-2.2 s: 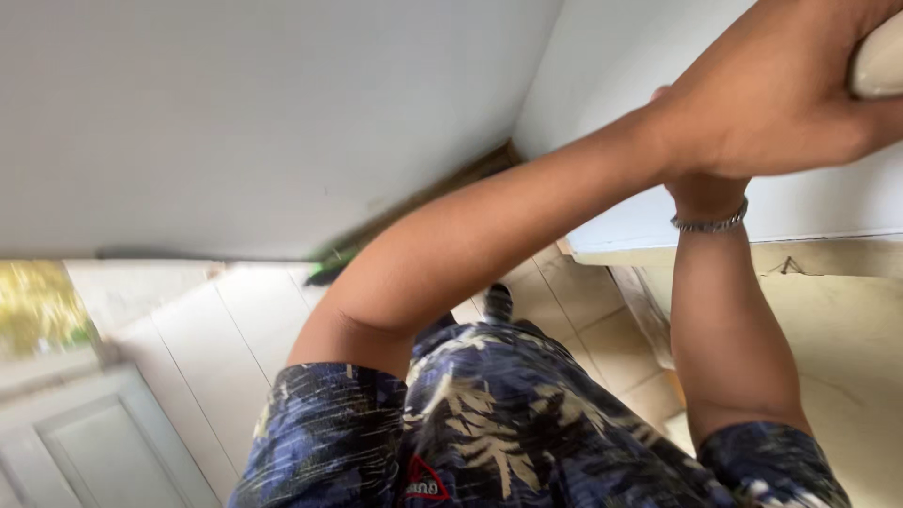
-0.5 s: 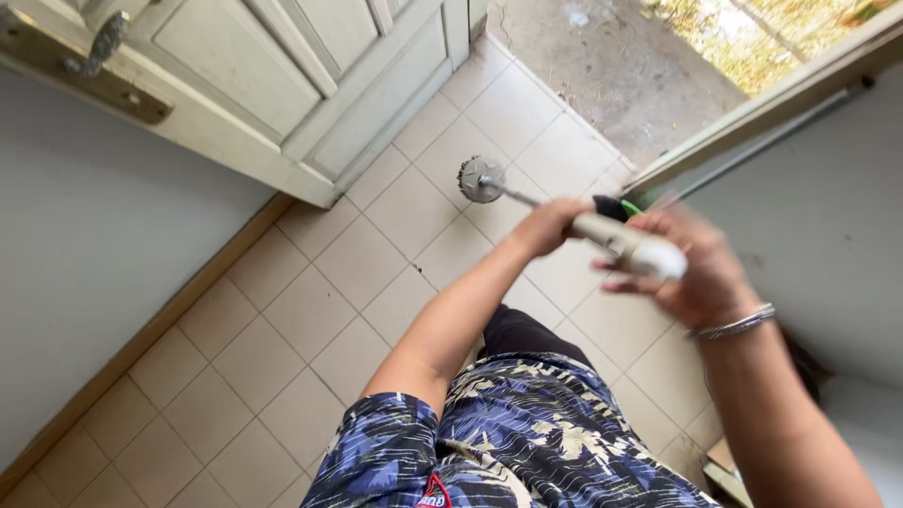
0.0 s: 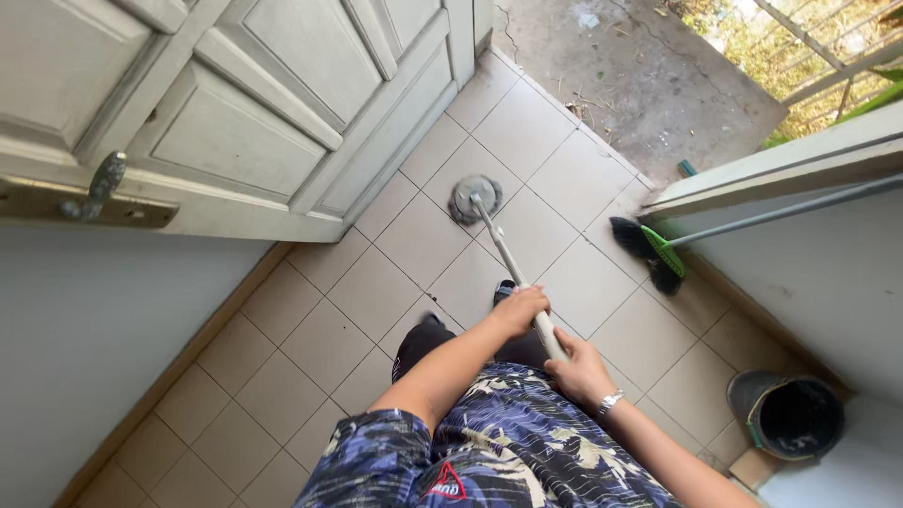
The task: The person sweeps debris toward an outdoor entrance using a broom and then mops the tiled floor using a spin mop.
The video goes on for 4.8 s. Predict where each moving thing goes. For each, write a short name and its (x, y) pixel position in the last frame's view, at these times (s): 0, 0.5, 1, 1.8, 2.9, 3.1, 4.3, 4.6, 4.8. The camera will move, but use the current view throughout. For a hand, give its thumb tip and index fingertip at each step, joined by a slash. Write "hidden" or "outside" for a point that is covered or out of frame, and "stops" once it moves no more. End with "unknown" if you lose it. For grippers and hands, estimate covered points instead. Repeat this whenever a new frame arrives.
spin mop with round grey head: (502, 247) (464, 222) (466, 212) (459, 183) (531, 199) (524, 240) (554, 225) (473, 250) (472, 218)
left hand: (537, 316)/(550, 308) (486, 318)/(498, 319) (468, 303)/(479, 303) (456, 267)/(473, 254) (497, 287)/(522, 286) (488, 357)/(500, 364) (491, 300)/(511, 297) (427, 354)/(444, 349) (439, 314)/(461, 304)
right hand: (548, 366)/(557, 330) (474, 332)/(497, 319) (446, 320)/(469, 307) (448, 275)/(466, 260) (504, 302)/(521, 291) (487, 379)/(502, 369) (482, 294)/(497, 294) (425, 375)/(439, 365) (440, 321)/(460, 313)

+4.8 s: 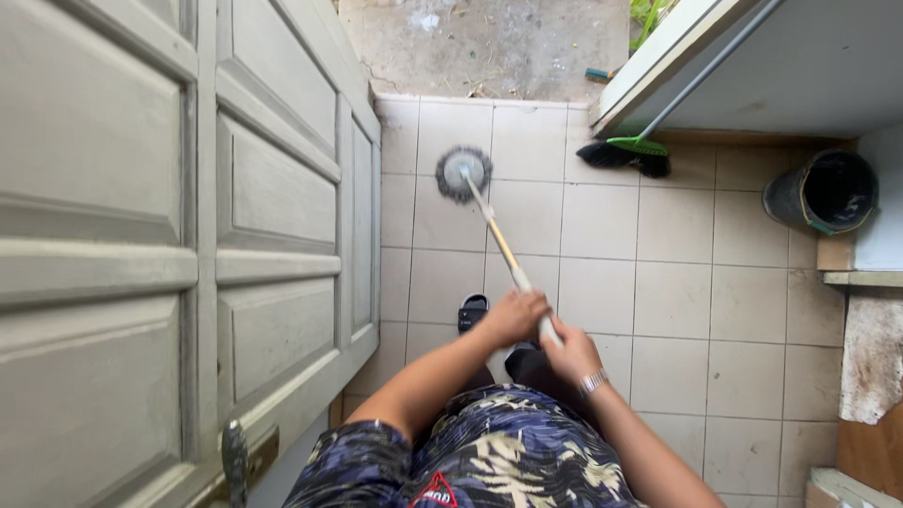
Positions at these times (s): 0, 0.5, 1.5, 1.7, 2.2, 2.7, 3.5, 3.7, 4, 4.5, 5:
spin mop with round grey head: (498, 234) (484, 307) (438, 429) (435, 413) (486, 477) (495, 399) (534, 363) (540, 399) (542, 370) (555, 377) (598, 323)
left hand: (538, 332)/(548, 309) (540, 395)/(544, 382) (507, 505)/(509, 483) (500, 482)/(505, 468) outside (527, 500)/(546, 488) (534, 444)/(565, 418) outside/(586, 504) (553, 472)/(574, 461) (564, 507)/(583, 507) (569, 409)/(606, 396)
right hand: (544, 337)/(551, 317) (547, 406)/(546, 398) outside/(501, 507) outside/(505, 497) outside outside/(543, 506) (560, 452)/(561, 422) outside/(577, 502) (566, 483)/(564, 462) outside/(578, 501) (595, 415)/(596, 408)

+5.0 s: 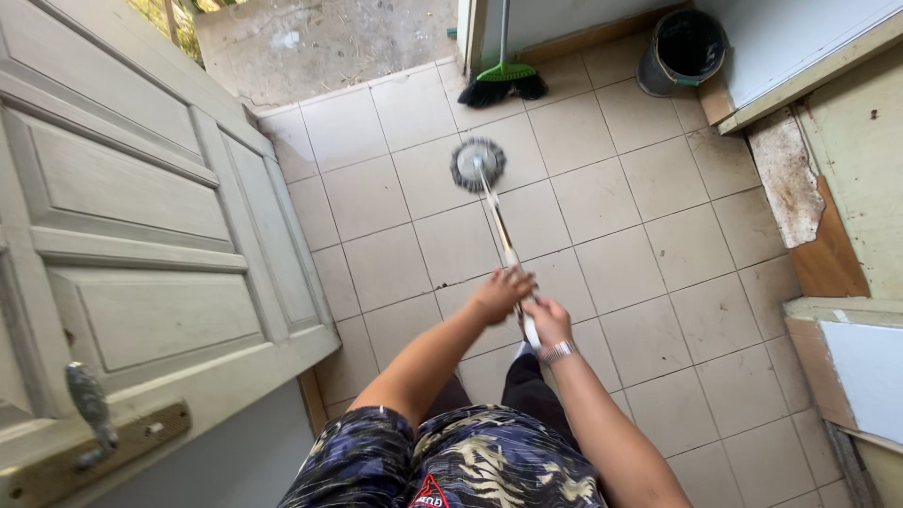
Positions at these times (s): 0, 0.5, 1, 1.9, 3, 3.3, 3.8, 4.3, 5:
spin mop with round grey head: (499, 222) (580, 296) (557, 203) (601, 191) (677, 192) (717, 260) (688, 149) (736, 246) (832, 279)
left hand: (506, 312)/(533, 285) (635, 411)/(659, 401) (568, 292)/(589, 268) (596, 284)/(628, 258) (704, 289)/(731, 275) (790, 362)/(816, 364) (692, 242)/(723, 220) (778, 353)/(798, 352) outside
right hand: (526, 304)/(529, 299) (654, 420)/(651, 412) (585, 289)/(587, 283) (623, 281)/(624, 280) (734, 293)/(729, 291) (807, 374)/(801, 370) (733, 239)/(727, 234) (812, 360)/(804, 351) outside

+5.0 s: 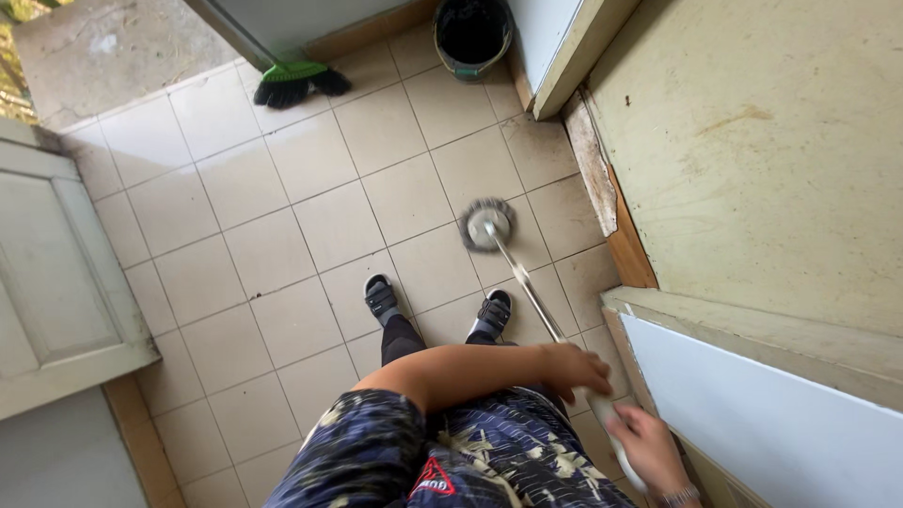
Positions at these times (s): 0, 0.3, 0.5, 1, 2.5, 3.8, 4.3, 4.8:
spin mop with round grey head: (531, 294) (517, 274) (496, 195) (508, 266) (325, 255) (206, 358) (235, 424) (144, 397)
left hand: (567, 404)/(609, 395) (552, 378)/(562, 373) (506, 288)/(532, 261) (531, 368)/(549, 357) (398, 322)/(400, 301) (298, 391)/(285, 361) (306, 435)/(301, 425) (247, 406)/(238, 386)
right hand: (609, 419)/(612, 410) (571, 388)/(578, 377) (527, 285)/(532, 283) (539, 376)/(546, 362) (418, 316)/(414, 312) (287, 393)/(293, 389) (316, 433)/(319, 416) (221, 419)/(229, 410)

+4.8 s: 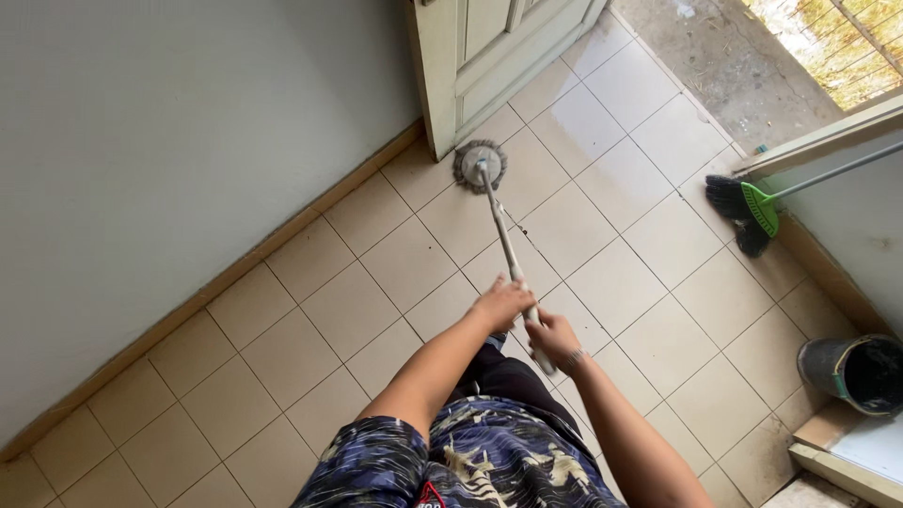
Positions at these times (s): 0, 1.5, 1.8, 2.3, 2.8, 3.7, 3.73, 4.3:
spin mop with round grey head: (502, 230) (468, 297) (542, 312) (589, 335) (639, 285) (620, 310) (623, 301) (572, 377)
left hand: (512, 321)/(530, 308) (483, 406)/(496, 404) (514, 397)/(531, 394) (544, 434)/(565, 440) (579, 350)/(610, 343) (549, 384)/(566, 385) (546, 377)/(570, 379) (483, 467)/(503, 482)
right hand: (528, 325)/(524, 320) (488, 421)/(498, 406) (515, 407)/(511, 400) (565, 447)/(553, 437) (601, 359)/(599, 357) (551, 399)/(576, 391) (553, 392)/(578, 384) (492, 484)/(516, 485)

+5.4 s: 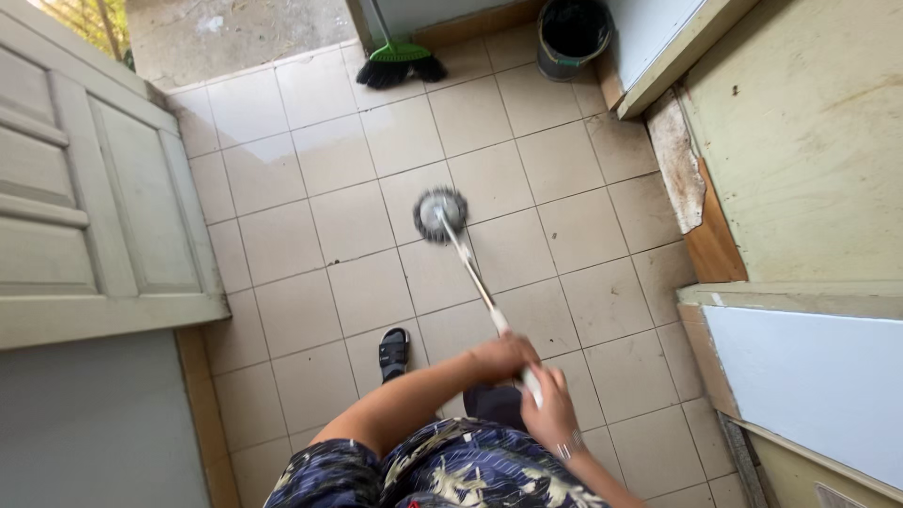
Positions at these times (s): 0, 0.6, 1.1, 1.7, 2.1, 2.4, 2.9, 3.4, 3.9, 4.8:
spin mop with round grey head: (473, 272) (509, 300) (464, 180) (504, 253) (527, 198) (605, 293) (567, 173) (602, 258) (582, 160) (659, 179)
left hand: (521, 377)/(538, 365) (571, 426)/(588, 410) (483, 280)/(504, 257) (538, 360)/(561, 359) (567, 297)/(586, 287) (674, 422)/(701, 418) (584, 271)/(601, 241) (664, 373)/(687, 371) (602, 254)/(616, 241) (667, 275)/(683, 252)
right hand: (528, 392)/(534, 365) (584, 439)/(594, 411) (495, 282)/(506, 260) (548, 382)/(562, 358) (584, 312)/(592, 289) (678, 432)/(691, 401) (600, 274)/(609, 254) (662, 388)/(679, 365) (613, 264)/(623, 246) (674, 286)/(686, 259)

